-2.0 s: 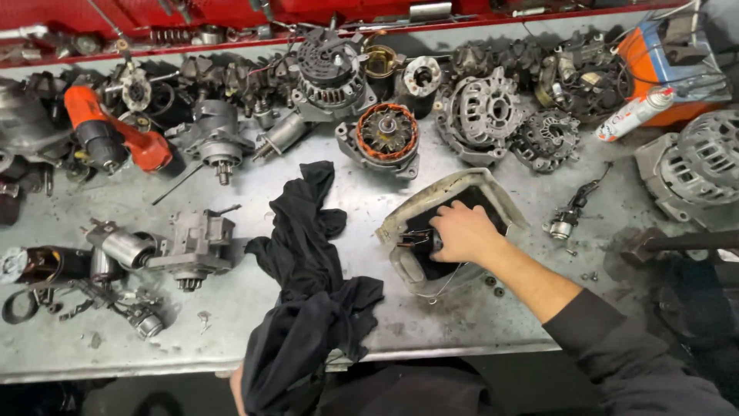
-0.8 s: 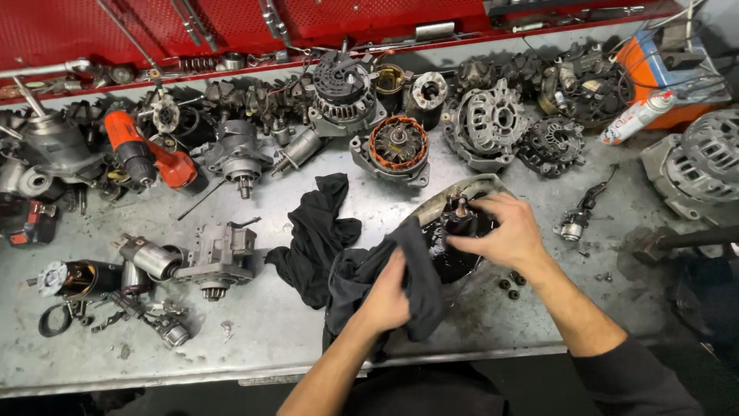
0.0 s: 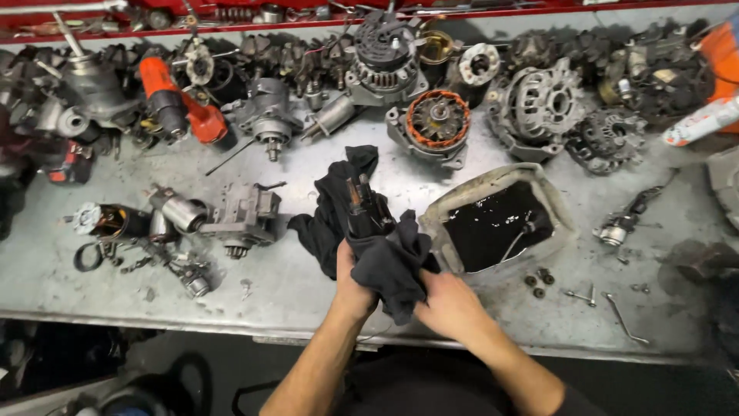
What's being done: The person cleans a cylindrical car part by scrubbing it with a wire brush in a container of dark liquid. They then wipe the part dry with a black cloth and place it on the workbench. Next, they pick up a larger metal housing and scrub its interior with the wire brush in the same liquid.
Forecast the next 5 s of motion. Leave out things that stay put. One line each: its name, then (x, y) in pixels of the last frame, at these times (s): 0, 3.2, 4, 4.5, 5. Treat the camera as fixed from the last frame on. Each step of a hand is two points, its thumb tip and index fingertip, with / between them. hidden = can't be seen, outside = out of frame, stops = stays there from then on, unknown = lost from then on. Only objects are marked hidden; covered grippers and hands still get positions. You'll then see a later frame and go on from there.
cylindrical starter solenoid with copper terminals: (367, 217) (601, 362) outside outside outside
black wiping cloth: (390, 263) (605, 376) outside outside outside
left hand: (378, 250)/(375, 231) (564, 369)/(579, 345) (635, 395)/(641, 371) (644, 409)/(649, 396) (626, 403)/(624, 402)
right hand: (415, 317)/(420, 280) (632, 390)/(609, 384) outside outside outside

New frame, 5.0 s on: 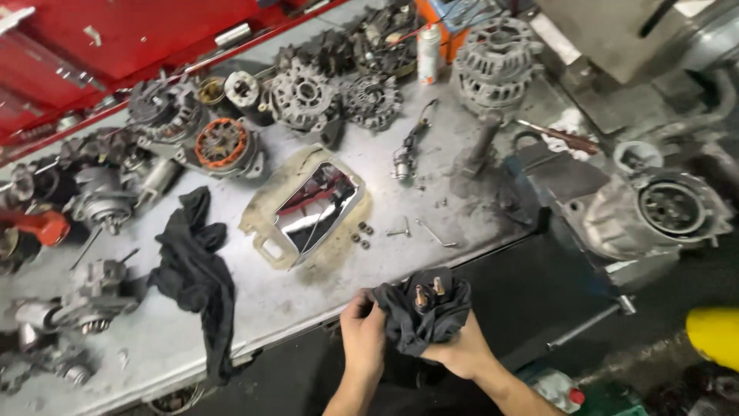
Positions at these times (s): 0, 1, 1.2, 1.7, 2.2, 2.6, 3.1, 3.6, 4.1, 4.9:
cylindrical starter solenoid with copper terminals: (428, 303) (413, 304) (406, 304) (410, 308) (414, 312) (417, 316) (414, 321) (410, 325) (406, 327) (401, 331)
black wiping cloth: (420, 315) (419, 317) (415, 321) (412, 334) (419, 320) (427, 334) (423, 320) (425, 326) stops
left hand: (385, 300)/(386, 299) (401, 303)/(407, 289) (393, 309)/(400, 296) (398, 317)/(399, 295) (408, 307)/(403, 293) (410, 329)/(412, 309) (408, 314)/(406, 300) (410, 338)/(413, 317) (412, 316)/(409, 310) (407, 327)/(408, 319)
right hand: (410, 351)/(415, 306) (397, 357)/(404, 331) (398, 356)/(406, 335) (405, 377)/(394, 325) (413, 352)/(424, 329) (426, 378)/(410, 323) (416, 359)/(428, 326) (421, 342)/(427, 304) (423, 336)/(428, 299) (419, 345)/(424, 301)

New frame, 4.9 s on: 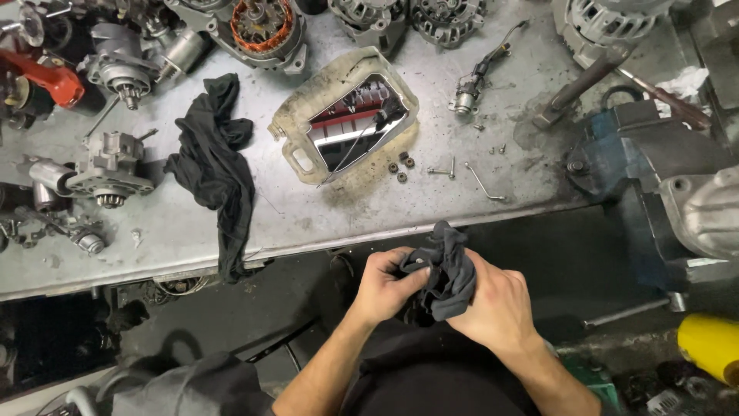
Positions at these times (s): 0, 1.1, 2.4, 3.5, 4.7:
cylindrical starter solenoid with copper terminals: (421, 274) hidden (425, 258) (442, 268) (280, 213)
black wiping cloth: (445, 275) (439, 278) (434, 265) (449, 281) (313, 256)
left hand: (429, 271)/(430, 263) (423, 263)/(432, 257) (407, 252)/(416, 246) (417, 273)/(414, 265) (252, 193)/(283, 184)
right hand: (439, 292)/(455, 249) (432, 308)/(447, 267) (420, 294)/(431, 255) (426, 313)/(432, 279) (341, 300)/(345, 283)

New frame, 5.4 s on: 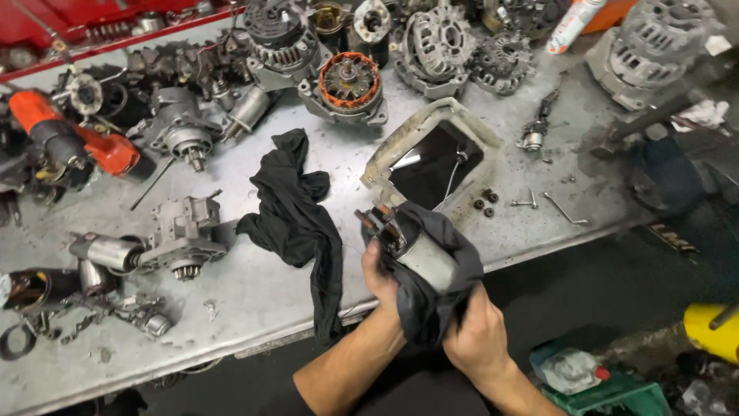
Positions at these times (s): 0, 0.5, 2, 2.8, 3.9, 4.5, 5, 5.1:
cylindrical starter solenoid with copper terminals: (416, 251) (409, 252) (447, 271) (436, 272) stops
black wiping cloth: (430, 289) (422, 295) (413, 279) (425, 282) (426, 281) (428, 280) (426, 286) (425, 285)
left hand: (367, 243)/(404, 224) (367, 237)/(417, 228) (394, 233)/(413, 221) (419, 284)/(411, 262) (398, 275)/(398, 254) (401, 283)/(402, 264) (403, 313)/(419, 288) (405, 313)/(421, 283)
right hand: (449, 311)/(462, 282) (447, 300)/(428, 302) (446, 310)/(441, 274) (429, 304)/(436, 268) (428, 302)/(447, 258) (430, 301)/(456, 257) (433, 303)/(451, 265) (433, 304)/(450, 264)

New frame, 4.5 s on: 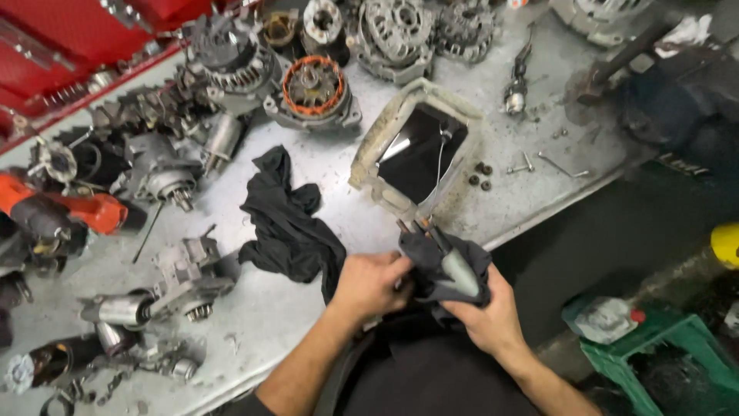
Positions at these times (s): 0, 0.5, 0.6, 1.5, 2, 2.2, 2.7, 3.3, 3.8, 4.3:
cylindrical starter solenoid with copper terminals: (453, 266) (453, 267) (450, 268) (449, 271) (485, 265) (497, 260) (495, 270) (474, 280) (446, 275) (439, 281)
black wiping cloth: (439, 281) (438, 287) (437, 287) (447, 285) (462, 300) (475, 300) (479, 306) (458, 303) (435, 286) (446, 317)
left hand: (412, 288)/(409, 270) (421, 319)/(432, 291) (423, 318)/(432, 286) (413, 288)/(407, 263) (417, 267)/(423, 252) (436, 278)/(442, 254) (448, 295)/(450, 254) (454, 286)/(448, 232) (412, 239)/(416, 256) (405, 269)/(418, 261)
right hand: (446, 302)/(463, 251) (449, 303)/(459, 259) (449, 304)/(458, 258) (448, 305)/(458, 258) (501, 331)/(475, 295) (497, 356)/(480, 309) (455, 351)/(453, 295) (466, 338)/(449, 298) (439, 307)/(451, 267) (473, 312)/(450, 289)

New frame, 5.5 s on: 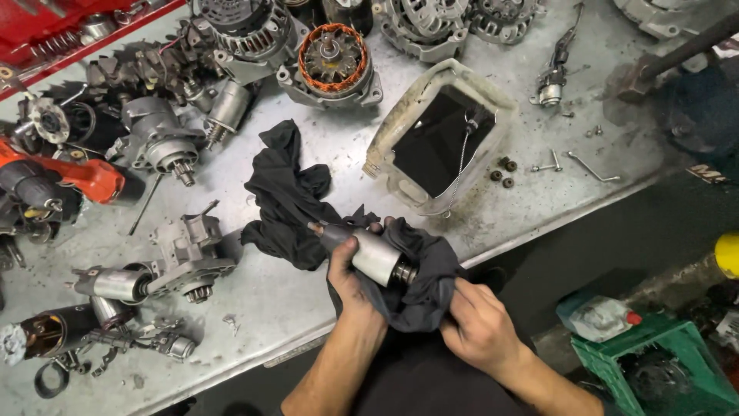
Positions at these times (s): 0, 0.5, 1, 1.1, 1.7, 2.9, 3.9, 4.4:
cylindrical starter solenoid with copper terminals: (369, 254) (377, 268) (374, 270) (374, 271) (367, 288) (353, 238) (398, 227) hidden
black wiping cloth: (416, 283) (417, 280) (417, 291) (415, 291) (399, 290) (295, 331) (442, 299) (624, 296)
left hand: (353, 239)/(375, 228) (367, 263)/(383, 243) (356, 256)/(376, 244) (356, 254)/(382, 246) (315, 260)/(359, 255) (127, 410)/(158, 382) (425, 286)/(442, 271) unknown
right hand: (446, 319)/(443, 292) (441, 284)/(431, 287) (433, 304)/(426, 297) (432, 316)/(427, 304) (413, 302)/(412, 272) (329, 236)/(354, 229) (484, 340)/(476, 322) (723, 376)/(672, 342)

